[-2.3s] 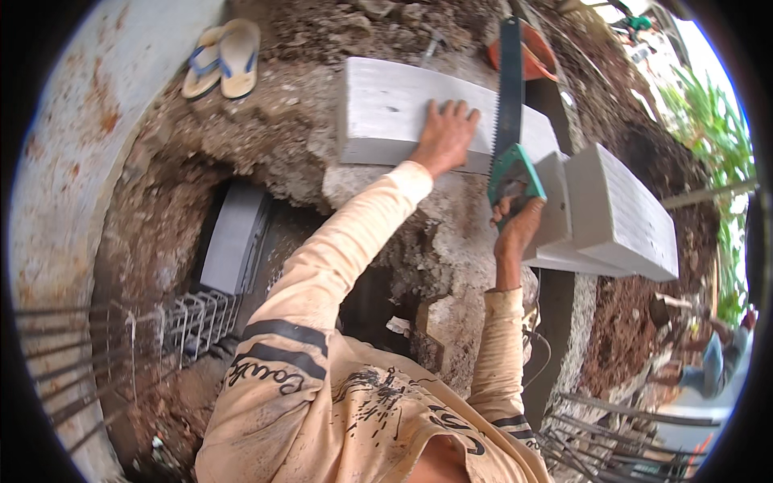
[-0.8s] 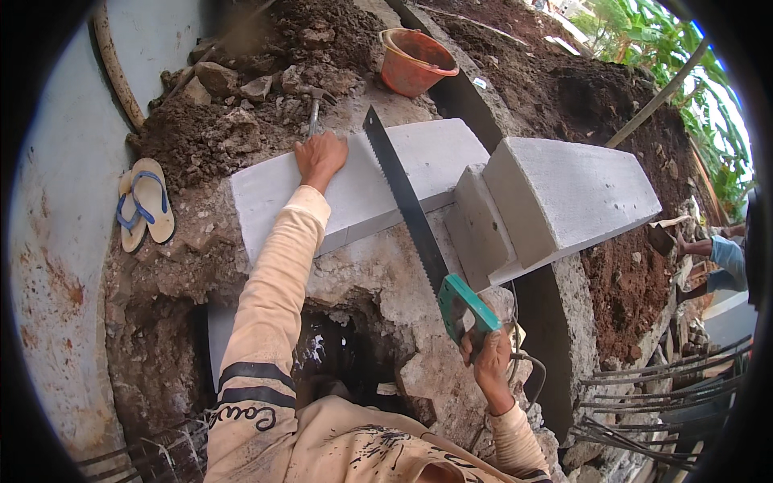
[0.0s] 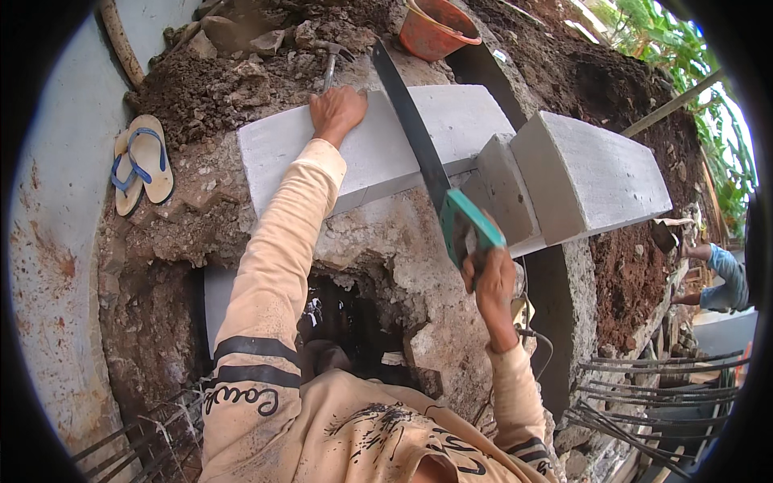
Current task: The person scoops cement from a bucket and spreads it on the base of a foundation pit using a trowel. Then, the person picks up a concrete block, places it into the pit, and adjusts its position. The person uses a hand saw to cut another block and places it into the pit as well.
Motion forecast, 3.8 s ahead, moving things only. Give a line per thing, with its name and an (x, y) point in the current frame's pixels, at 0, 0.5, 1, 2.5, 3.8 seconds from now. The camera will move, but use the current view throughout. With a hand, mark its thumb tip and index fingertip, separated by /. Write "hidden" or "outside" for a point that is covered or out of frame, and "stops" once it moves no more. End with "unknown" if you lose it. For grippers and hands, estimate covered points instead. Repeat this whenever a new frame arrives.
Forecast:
right hand: (500, 250)/(484, 226) (493, 236)/(477, 213) (493, 236)/(474, 217) (490, 239)/(472, 229) (495, 220)/(476, 233)

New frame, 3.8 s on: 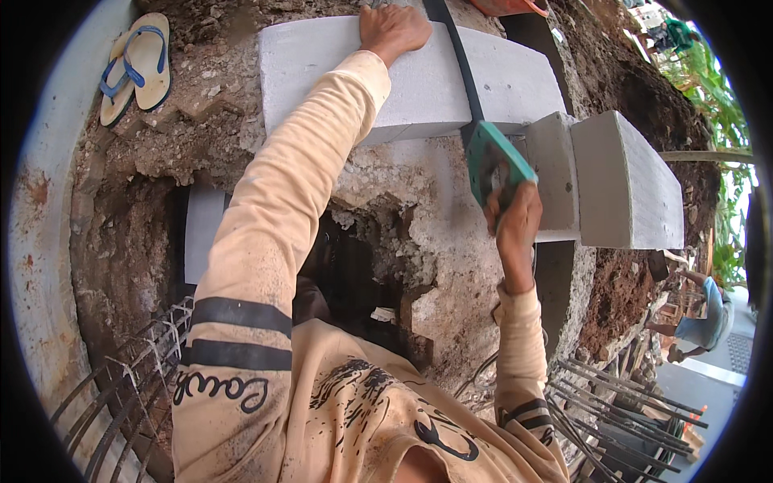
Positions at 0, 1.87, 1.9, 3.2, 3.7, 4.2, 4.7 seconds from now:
hand saw with green handle: (475, 109) (472, 141) (469, 117) (554, 217) (499, 181) (487, 161) (487, 161)
left hand: (407, 17)/(400, 22) (416, 25)/(409, 27) (413, 22)/(406, 24) (411, 17)/(401, 18) outside (313, 70)/(281, 70) (309, 69)/(294, 65)
right hand: (531, 194)/(502, 200) (525, 240)/(500, 243) (520, 205)/(496, 213) (510, 323)/(525, 297) (459, 277)/(488, 259) (468, 100)/(472, 103) (463, 102)/(481, 115)

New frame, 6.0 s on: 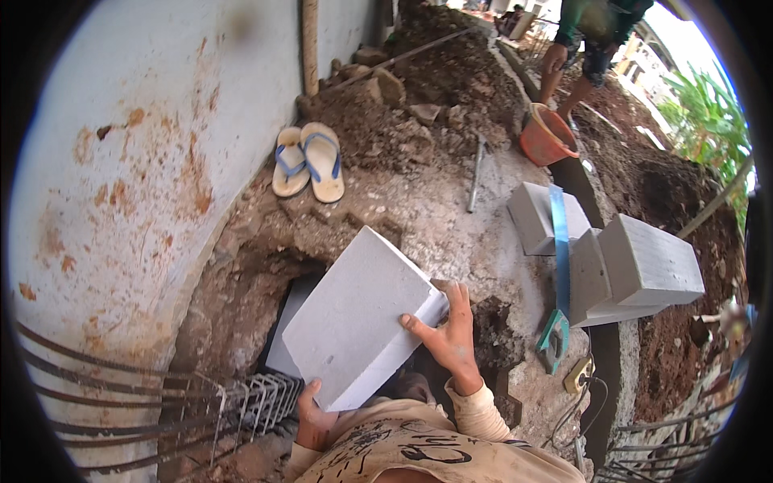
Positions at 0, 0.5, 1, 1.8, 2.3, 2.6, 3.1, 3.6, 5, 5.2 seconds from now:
white concrete block, sawn shorter: (360, 316) (307, 389) (317, 388) (351, 350) (375, 333) (366, 325) (358, 325) (356, 323) (349, 329) (349, 329)
left hand: (316, 383)/(324, 355) (303, 406)/(298, 402) (304, 398)/(307, 393) (287, 411)/(296, 406) (301, 411)/(303, 409) (310, 374)/(300, 369) (303, 350)/(289, 343) (304, 350)/(289, 343) (296, 377)/(286, 380) (290, 373)/(279, 374)
right hand: (408, 317)/(435, 287) (344, 376)/(342, 352) (362, 400)/(332, 368) (374, 360)/(359, 333) (387, 346)/(388, 317) (379, 335)/(379, 311) (367, 324)/(367, 313) (371, 326)/(368, 316) (330, 266)/(332, 261) (330, 264)/(332, 260)

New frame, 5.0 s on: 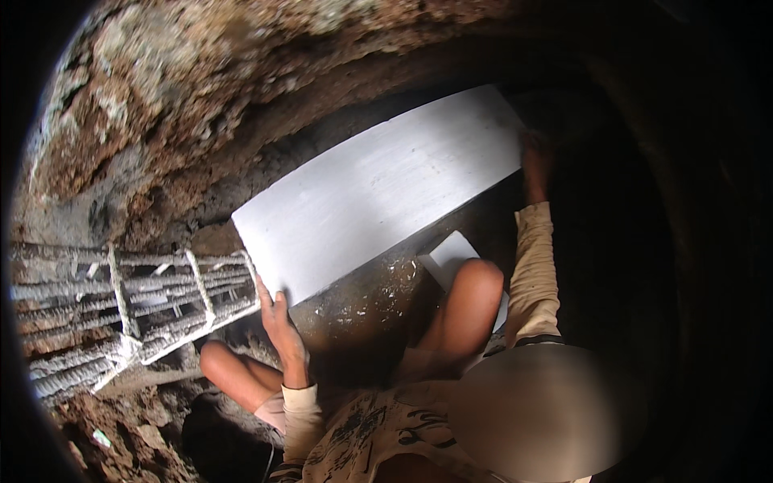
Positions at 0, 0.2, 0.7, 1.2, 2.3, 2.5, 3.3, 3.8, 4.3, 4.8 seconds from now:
white concrete block, sawn shorter: (459, 272) (459, 272) (459, 272) (459, 272) (466, 269) (491, 299) (239, 294) (243, 239) (275, 210) (277, 208)
long white concrete block: (380, 193) (390, 186) (395, 186) (435, 168) (444, 164) stops
left hand: (278, 292)/(259, 276) (274, 272)/(257, 253) (290, 275)/(259, 253) (389, 226)/(339, 201) (365, 295)/(368, 276) (342, 317)/(348, 300) (314, 295)/(331, 280) (305, 266)/(315, 241) (265, 218)/(278, 183) (250, 221)/(261, 183)
right hand: (522, 133)/(527, 131) (522, 132)/(527, 132) (522, 132)/(525, 131) (551, 136)/(557, 131) (479, 298)/(491, 261) (506, 331)/(520, 277) (399, 287)/(291, 215) (352, 220)/(250, 190) (343, 222)/(251, 203) (294, 226)/(260, 216)

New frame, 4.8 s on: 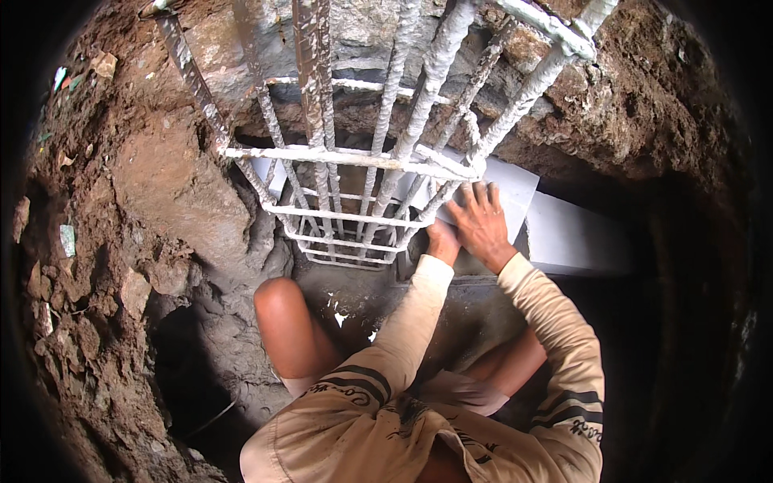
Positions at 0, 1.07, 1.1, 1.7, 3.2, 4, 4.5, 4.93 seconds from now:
white concrete block, sawn shorter: (471, 197) (427, 192) (425, 190) hidden hidden hidden (344, 179) (345, 181)
left hand: (422, 191)/(443, 173) (429, 203)/(443, 190) (428, 203)/(442, 190) (396, 304)/(400, 294) (270, 243)/(270, 235) (280, 219)/(289, 215) (278, 210)/(288, 205) (290, 194)/(303, 192)
right hand: (460, 217)/(446, 193) (492, 190)/(476, 186) (488, 188)/(472, 185) unknown

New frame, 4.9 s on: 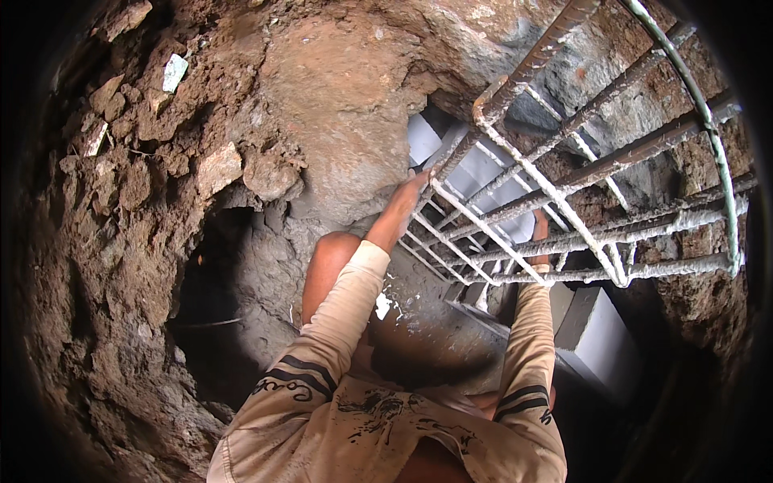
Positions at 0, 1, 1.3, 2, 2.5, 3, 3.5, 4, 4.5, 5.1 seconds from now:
white concrete block, sawn shorter: (486, 193) hidden hidden hidden hidden (486, 185) (478, 184) (480, 180) (475, 182) (446, 166)
left hand: (426, 171)/(432, 175) (434, 132)/(428, 143) (444, 120)/(440, 125) (434, 128)/(428, 122) (428, 119)/(421, 115) (442, 128)/(441, 120) (433, 149)/(434, 138) (423, 163)/(422, 150) (419, 169)/(419, 154) (389, 155)/(391, 140)

